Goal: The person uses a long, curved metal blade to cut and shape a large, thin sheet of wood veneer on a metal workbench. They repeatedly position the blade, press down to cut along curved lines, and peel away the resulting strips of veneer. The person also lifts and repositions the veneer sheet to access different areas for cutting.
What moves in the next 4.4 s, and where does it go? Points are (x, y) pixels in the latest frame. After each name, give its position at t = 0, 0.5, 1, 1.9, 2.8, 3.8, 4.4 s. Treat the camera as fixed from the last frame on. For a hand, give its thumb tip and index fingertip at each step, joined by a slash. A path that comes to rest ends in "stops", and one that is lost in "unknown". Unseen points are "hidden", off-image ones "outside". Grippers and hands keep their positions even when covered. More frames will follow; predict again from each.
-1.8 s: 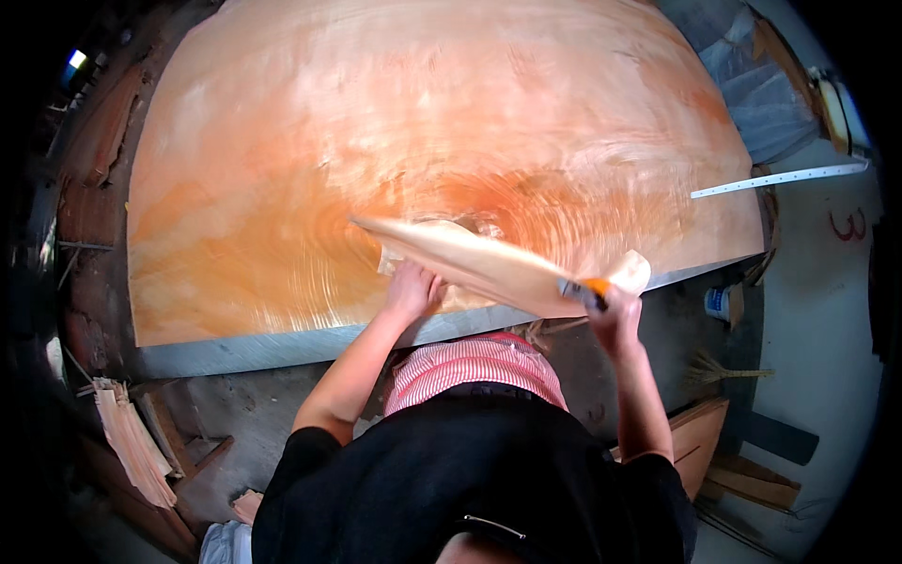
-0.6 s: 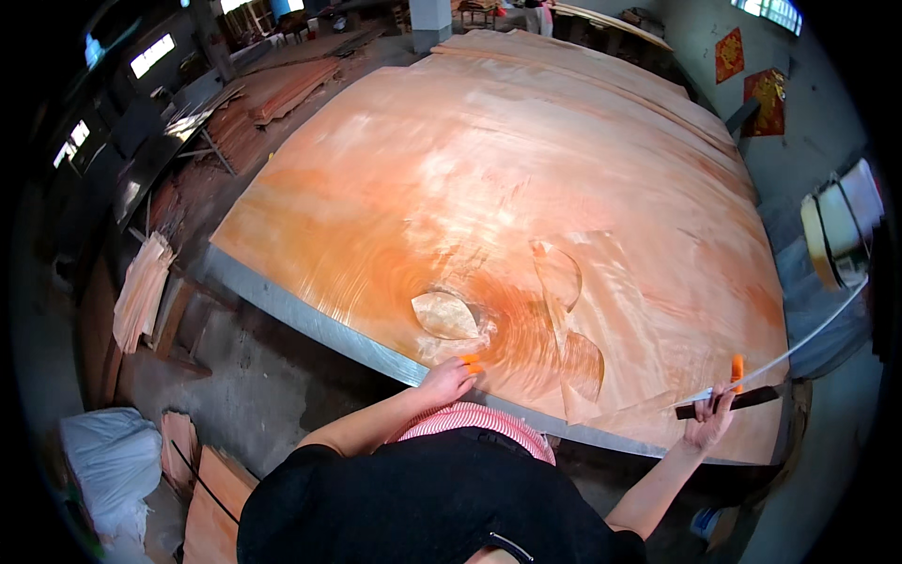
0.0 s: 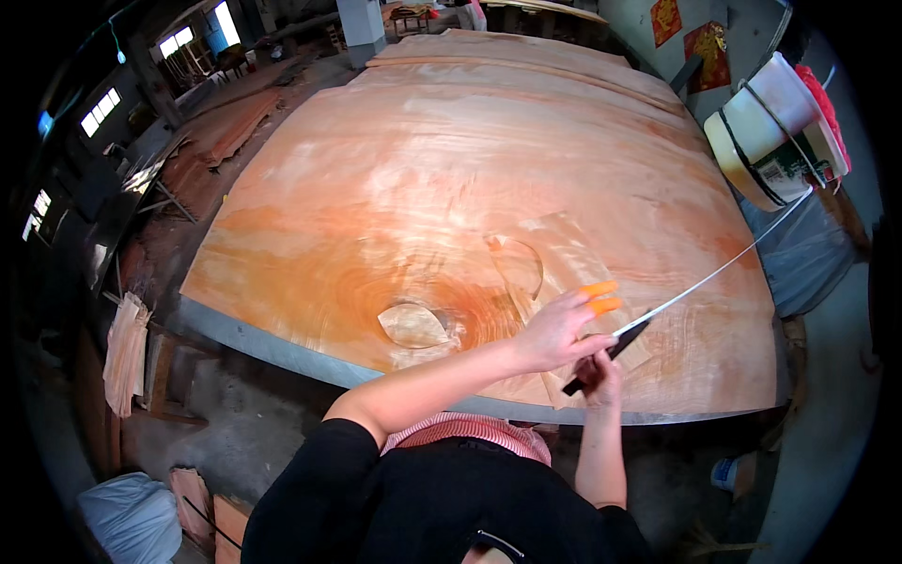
black-handled knife: (609, 355) (586, 380) (610, 374) (524, 354) (469, 356) (483, 357) (473, 368)
white paper tape strip: (634, 323) (641, 333) (635, 328) (485, 346) (429, 339) (453, 349) (453, 367)
left hand: (610, 336)/(615, 308) (618, 351)/(617, 345) (616, 339)/(620, 334) (478, 355)/(482, 346) (428, 352)/(436, 353) (436, 371)/(443, 342) (442, 377)/(453, 346)
right hand: (599, 344)/(591, 343) (594, 355)/(584, 355) (589, 364)/(585, 362) (498, 345)/(499, 337) (447, 361)/(448, 362) (460, 363)/(457, 374) (457, 374)/(459, 379)

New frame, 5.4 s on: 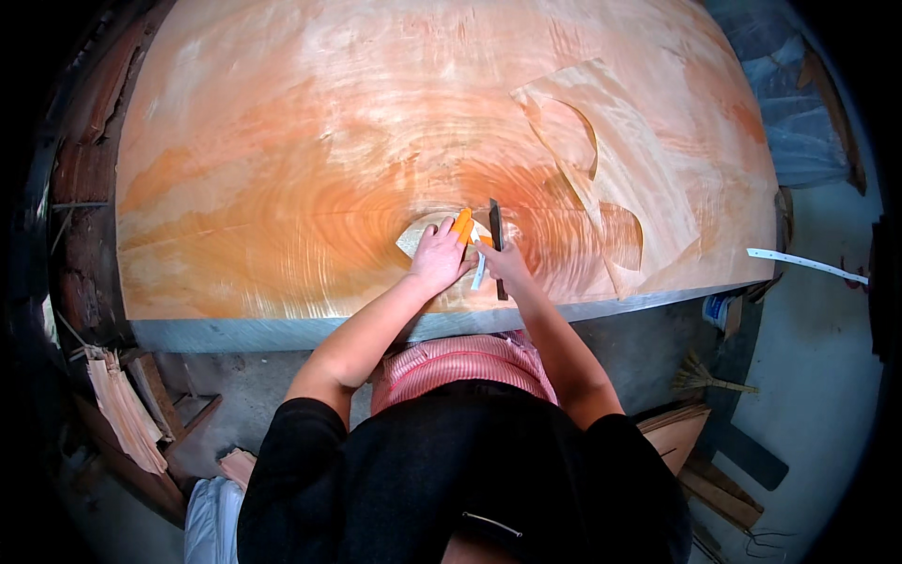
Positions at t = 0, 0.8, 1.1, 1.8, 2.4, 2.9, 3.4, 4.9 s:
veneer offcut with curved cut-outs: (613, 169) (613, 169) (613, 169) (613, 169) (607, 152) (580, 146) (385, 296) (170, 455)
black-handled knife: (496, 240) (488, 278) (496, 252) (426, 244) (609, 189) (590, 173) (412, 300) (190, 434)
white paper tape strip: (479, 268) (479, 282) (480, 263) (416, 251) hidden hidden hidden (195, 441)
left hand: (472, 262)/(467, 227) (468, 318)/(467, 277) (453, 296)/(453, 264) (422, 290)/(405, 245) (423, 288)/(407, 247) (429, 273)/(410, 236) (395, 324)/(414, 308) (171, 477)/(171, 475)
right hand: (478, 244)/(478, 251) (484, 297)/(489, 300) (492, 270)/(495, 277) (427, 260)/(433, 261) (599, 207)/(623, 184) (586, 194)/(593, 179) (390, 336)/(398, 308) (197, 443)/(200, 440)

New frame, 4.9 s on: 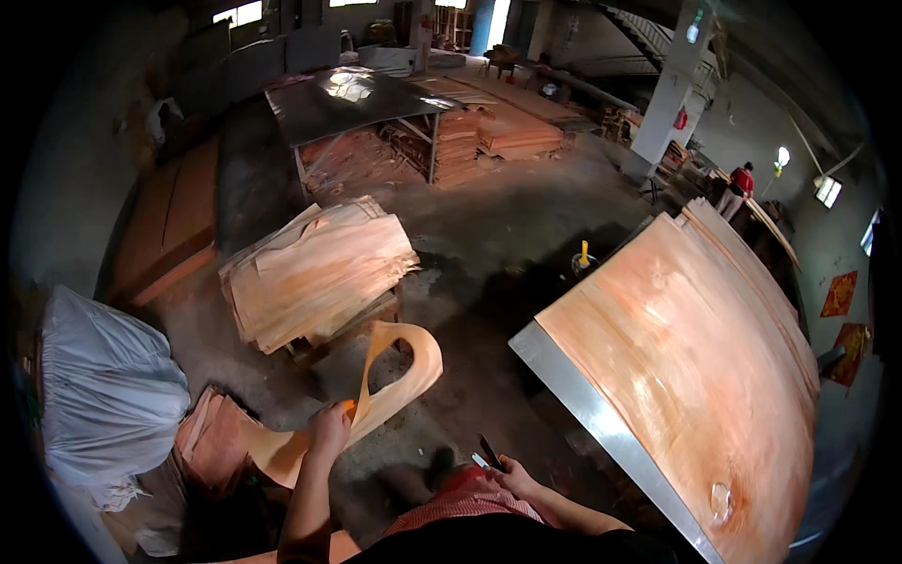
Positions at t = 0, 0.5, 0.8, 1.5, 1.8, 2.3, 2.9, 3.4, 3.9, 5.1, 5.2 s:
veneer offcut with curved cut-outs: (369, 402) (319, 273) (297, 253) (283, 263) (300, 254) (300, 254) hidden hidden hidden hidden hidden
black-handled knife: (490, 454) (423, 308) (424, 300) (381, 301) (398, 311) (484, 321) (571, 329) (585, 311) (588, 315) (442, 419) (419, 430)
white paper tape strip: (479, 461) (407, 305) (404, 295) (437, 298) (451, 300) (474, 302) (571, 308) (587, 292) stops
left hand: (346, 413)/(345, 411) (287, 288)/(286, 288) (287, 254)/(285, 252) (312, 265)/(311, 249) (327, 269)/(328, 251) (404, 284)/(409, 272) (523, 289)/(533, 288) (564, 291)/(580, 288) (565, 299)/(583, 298) (515, 352)/(539, 355) (502, 367)/(525, 373)
right hand: (487, 467)/(488, 468) (419, 320)/(419, 321) (414, 310)/(414, 312) (372, 307)/(375, 313) (387, 319)/(389, 318) (472, 323)/(473, 324) (561, 324)/(562, 327) (577, 308)/(576, 311) (581, 309)/(577, 312) (441, 407)/(442, 406) (422, 419)/(424, 417)

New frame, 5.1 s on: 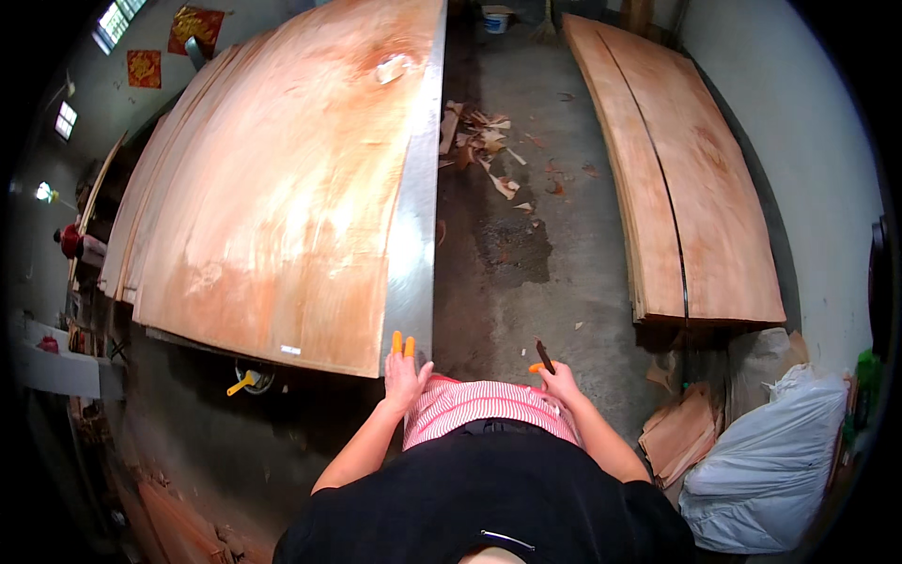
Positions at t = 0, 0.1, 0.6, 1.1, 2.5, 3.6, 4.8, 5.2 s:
black-handled knife: (545, 358) (570, 362) (648, 350) (692, 351) (698, 325) hidden (214, 393) (191, 359)
long black rod with green end: (665, 183) (665, 183) (665, 183) (665, 183) (675, 212) (420, 117) (244, 312) (208, 303)
left hand: (430, 366)/(409, 342) (457, 363)/(439, 338) (553, 298)/(549, 277) (644, 279)/(639, 268) (625, 351)/(611, 347) (389, 440)/(384, 439) (212, 468)/(207, 466) (186, 433)/(187, 435)
right hand: (540, 369)/(534, 371) (561, 370)/(556, 371) (645, 354)/(644, 352) (693, 358)/(690, 357) (693, 328)/(689, 332) (432, 195)/(419, 207) (214, 397)/(211, 404) (193, 370)/(194, 371)

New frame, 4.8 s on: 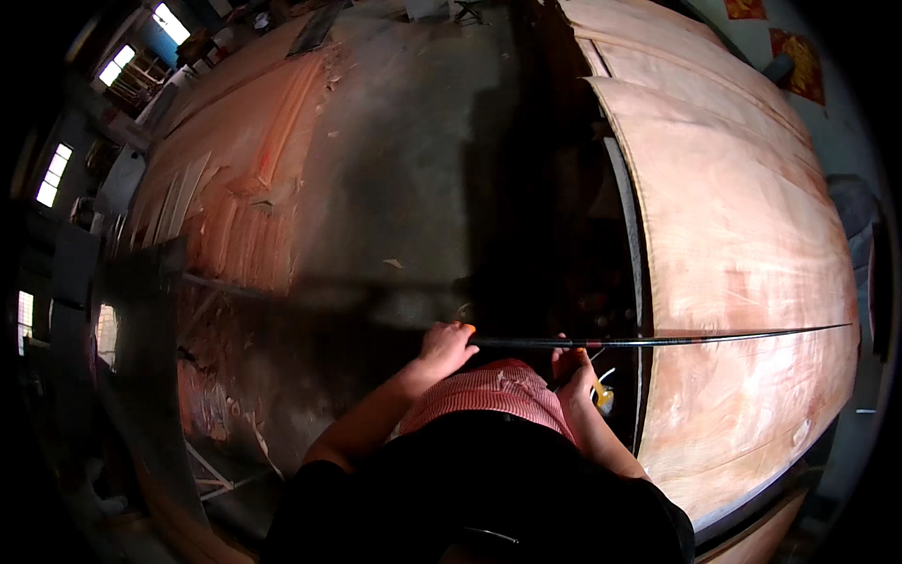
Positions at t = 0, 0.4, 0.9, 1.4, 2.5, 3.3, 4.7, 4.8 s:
black-handled knife: (592, 358) (626, 300) (643, 225) (651, 166) (661, 367) (700, 445) outside outside
long black rod with green end: (655, 341) (664, 269) (698, 229) (714, 228) (634, 270) (620, 434) outside outside
large veneer sheet: (747, 324) (747, 324) (724, 194) (747, 199) (767, 377) (762, 441) outside outside
left hand: (474, 351)/(469, 333) (494, 255)/(485, 246) (525, 200)/(521, 203) (533, 205)/(523, 207) (649, 281)/(654, 270) (597, 367)/(597, 364) outside outside
right hand: (583, 350)/(571, 342) (610, 299)/(605, 295) (616, 153)/(614, 146) (649, 167)/(649, 173) (655, 363)/(650, 356) (694, 428)/(685, 432) outside outside

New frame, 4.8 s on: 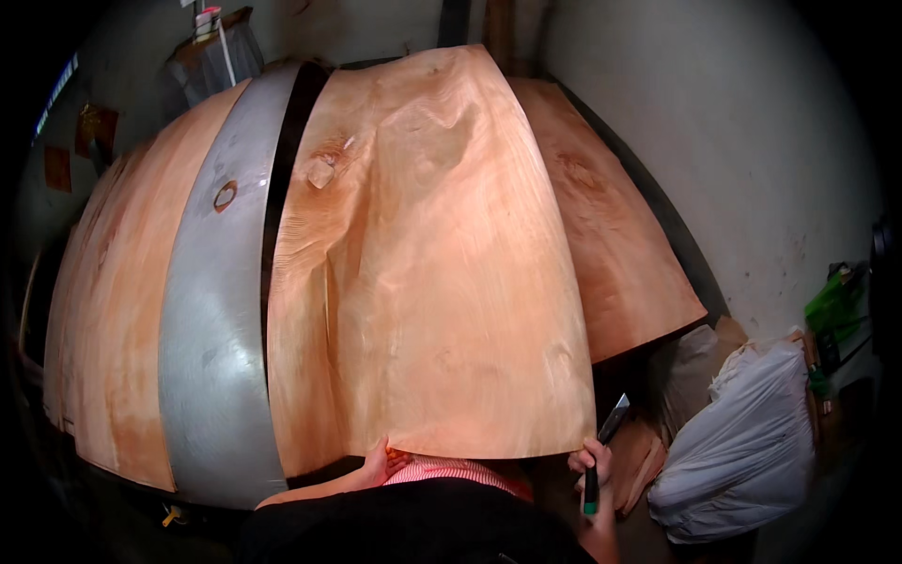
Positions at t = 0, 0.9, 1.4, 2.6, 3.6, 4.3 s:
black-handled knife: (613, 420) (704, 298) (707, 309) (695, 314) (686, 317) (685, 324)
long black rod with green end: (591, 491) (709, 336) (717, 337) (704, 339) (694, 342) (692, 348)
large veneer sheet: (430, 261) (596, 205) (607, 210) (573, 272) (569, 284) (572, 295)
left hand: (383, 435)/(402, 446) (495, 347)/(498, 341) (555, 354)/(561, 355) (553, 380)/(553, 382) (552, 384)/(553, 385) (555, 394)/(558, 398)
right hand: (587, 439)/(589, 447) (696, 311)/(697, 312) (702, 311)/(703, 310) (693, 319)/(698, 314) (682, 323)/(688, 319) (682, 332)/(686, 325)

